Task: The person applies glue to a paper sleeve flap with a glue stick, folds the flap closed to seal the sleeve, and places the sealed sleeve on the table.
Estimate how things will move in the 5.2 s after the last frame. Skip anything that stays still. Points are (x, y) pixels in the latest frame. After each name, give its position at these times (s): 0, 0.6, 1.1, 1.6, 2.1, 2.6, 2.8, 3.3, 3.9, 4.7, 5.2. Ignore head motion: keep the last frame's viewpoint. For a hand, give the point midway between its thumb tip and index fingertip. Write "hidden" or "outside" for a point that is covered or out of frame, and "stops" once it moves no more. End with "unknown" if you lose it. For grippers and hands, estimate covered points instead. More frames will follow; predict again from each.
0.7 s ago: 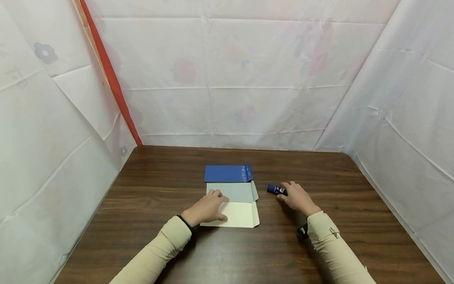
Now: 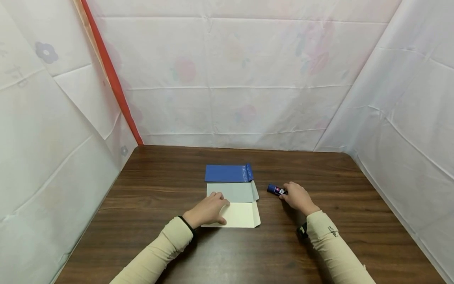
glue stick with dark blue label: (281, 191) (279, 189) (276, 187) (273, 186) (269, 185) (264, 187) (261, 188) (257, 190) (255, 191) stops
blue glue stick cap: (271, 188) (269, 185) (266, 183) (263, 181) (258, 179) (252, 183) (249, 184) (245, 187) (242, 188) (239, 192) (236, 189)
left hand: (222, 216) (222, 215) (224, 211) (224, 202) (224, 195) (228, 189) (230, 187) (233, 186) (236, 188) (238, 194) (235, 192)
right hand: (276, 193) (273, 191) (269, 189) (265, 188) (261, 187) (257, 190) (254, 191) (249, 193) (246, 193) (243, 197) (247, 194)

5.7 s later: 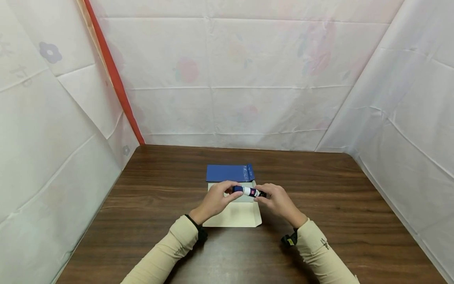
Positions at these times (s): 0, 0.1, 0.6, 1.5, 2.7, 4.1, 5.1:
glue stick with dark blue label: (256, 193) (256, 193) (257, 193) (261, 193) (266, 191) stops
blue glue stick cap: (238, 189) (237, 189) (236, 190) (235, 191) (239, 189) (245, 184) (257, 182)
left hand: (236, 192) (236, 192) (235, 192) (233, 193) (235, 190) (241, 186) (251, 183)
right hand: (248, 195) (248, 195) (249, 196) (253, 197) (257, 195) stops

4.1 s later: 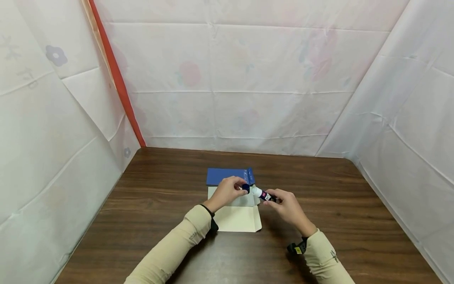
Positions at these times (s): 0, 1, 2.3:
blue glue stick cap: (245, 188) (258, 186) hidden
left hand: (242, 190) (251, 187) (259, 196)

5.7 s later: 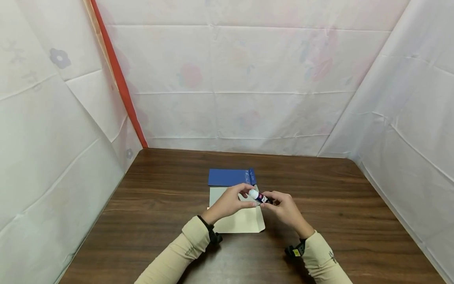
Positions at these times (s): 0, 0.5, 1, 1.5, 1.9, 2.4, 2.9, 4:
glue stick with dark blue label: (264, 199) (261, 200) (259, 201) (259, 200) (257, 198) stops

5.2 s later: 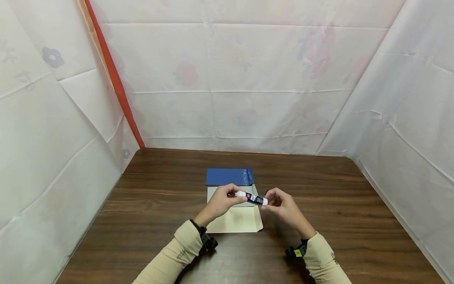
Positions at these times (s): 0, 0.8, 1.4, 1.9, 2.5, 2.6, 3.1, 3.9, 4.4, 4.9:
glue stick with dark blue label: (252, 198) (251, 196) (251, 199) (251, 199) (253, 199) (253, 199) (253, 200) (257, 198) (261, 198) (262, 202)
left hand: (240, 198) (238, 197) (238, 199) (239, 199) (240, 199) (241, 199) (241, 201) (237, 198) (233, 205) (233, 217)
right hand: (258, 204) (255, 203) (258, 204) (253, 203) (249, 201) (248, 200) (247, 201) (250, 199) (254, 199) (254, 204)

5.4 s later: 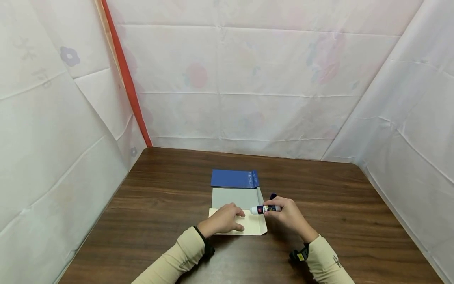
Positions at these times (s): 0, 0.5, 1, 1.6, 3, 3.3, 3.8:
glue stick with dark blue label: (266, 209) (265, 212) (265, 212) (265, 218) (266, 222) (266, 230) (264, 210)
right hand: (258, 211) (257, 214) (257, 214) (257, 221) (257, 225) (259, 231) (255, 212)

